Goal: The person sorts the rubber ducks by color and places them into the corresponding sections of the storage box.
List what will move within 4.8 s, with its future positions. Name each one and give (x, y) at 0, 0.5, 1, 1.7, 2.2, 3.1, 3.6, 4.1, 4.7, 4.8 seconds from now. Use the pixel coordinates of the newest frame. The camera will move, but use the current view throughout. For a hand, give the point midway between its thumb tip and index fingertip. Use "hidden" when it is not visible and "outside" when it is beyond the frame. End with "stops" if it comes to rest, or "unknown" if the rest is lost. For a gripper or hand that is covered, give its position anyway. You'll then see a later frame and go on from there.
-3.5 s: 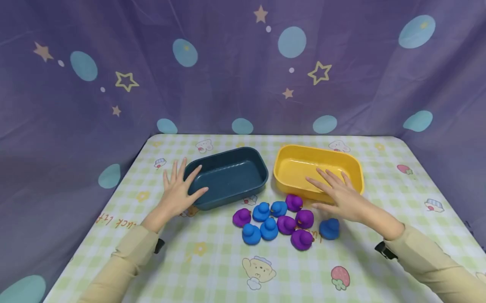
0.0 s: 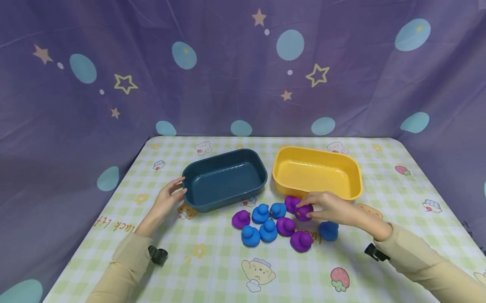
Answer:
purple rubber duck: (304, 212) (295, 201) (282, 187) (265, 172) (255, 168) (247, 169) (245, 170) stops
right hand: (296, 212) (287, 202) (274, 186) (257, 171) (246, 165) (237, 166) stops

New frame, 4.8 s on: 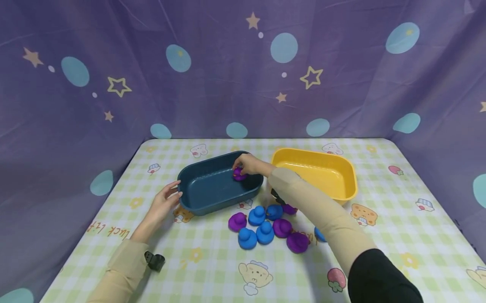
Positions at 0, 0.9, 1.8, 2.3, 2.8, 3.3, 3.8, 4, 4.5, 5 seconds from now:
right hand: (231, 171) (241, 174) (262, 195) (273, 211) (283, 228) (291, 240) (295, 244) (295, 245) (296, 240) (294, 235)

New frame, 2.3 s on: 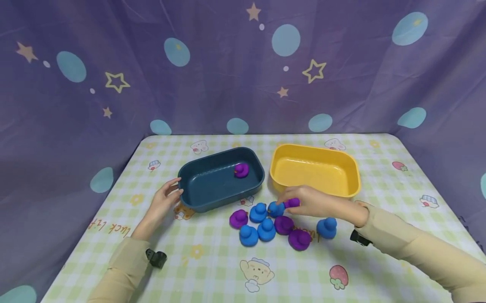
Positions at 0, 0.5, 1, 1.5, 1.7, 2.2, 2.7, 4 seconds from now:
purple rubber duck: (299, 240) (299, 240) (299, 240) (299, 240) (299, 240) (299, 239) (299, 234) (271, 199)
right hand: (275, 209) (285, 226) (293, 238) (297, 242) (297, 243) (298, 238) (296, 233) (266, 198)

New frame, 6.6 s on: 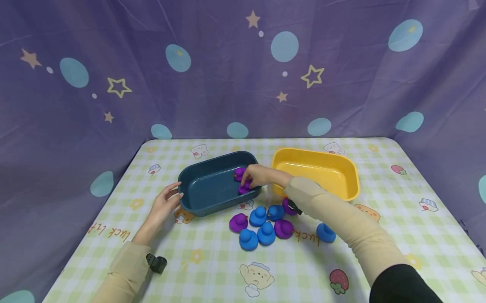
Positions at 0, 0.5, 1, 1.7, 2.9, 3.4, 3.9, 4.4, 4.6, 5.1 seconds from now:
right hand: (240, 187) (240, 187) (240, 184) (244, 182) (266, 193) (276, 203) (282, 207) (286, 208) stops

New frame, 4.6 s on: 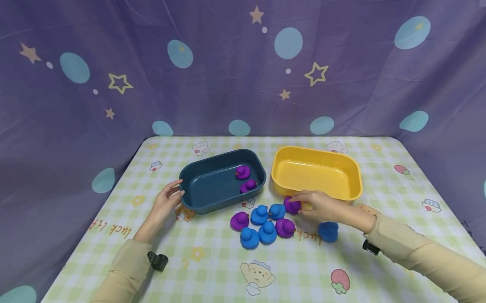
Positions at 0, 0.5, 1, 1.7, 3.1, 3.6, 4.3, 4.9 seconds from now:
purple rubber duck: (292, 205) (292, 205) (292, 205) (293, 205) (291, 200) (284, 195) (267, 184) (256, 177)
right hand: (288, 208) (289, 208) (289, 209) (289, 210) (288, 204) (281, 198) (265, 187) (251, 178)

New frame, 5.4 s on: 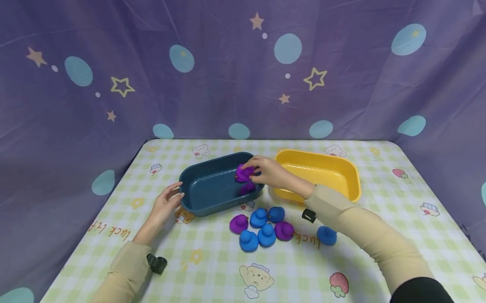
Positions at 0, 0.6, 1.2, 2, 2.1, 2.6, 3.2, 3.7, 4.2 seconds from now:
purple rubber duck: (245, 173) (235, 171) (230, 173) (227, 178) stops
right hand: (240, 173) (228, 171) (223, 172) (220, 176) (220, 176) (219, 177) (220, 178) (221, 177) (226, 180)

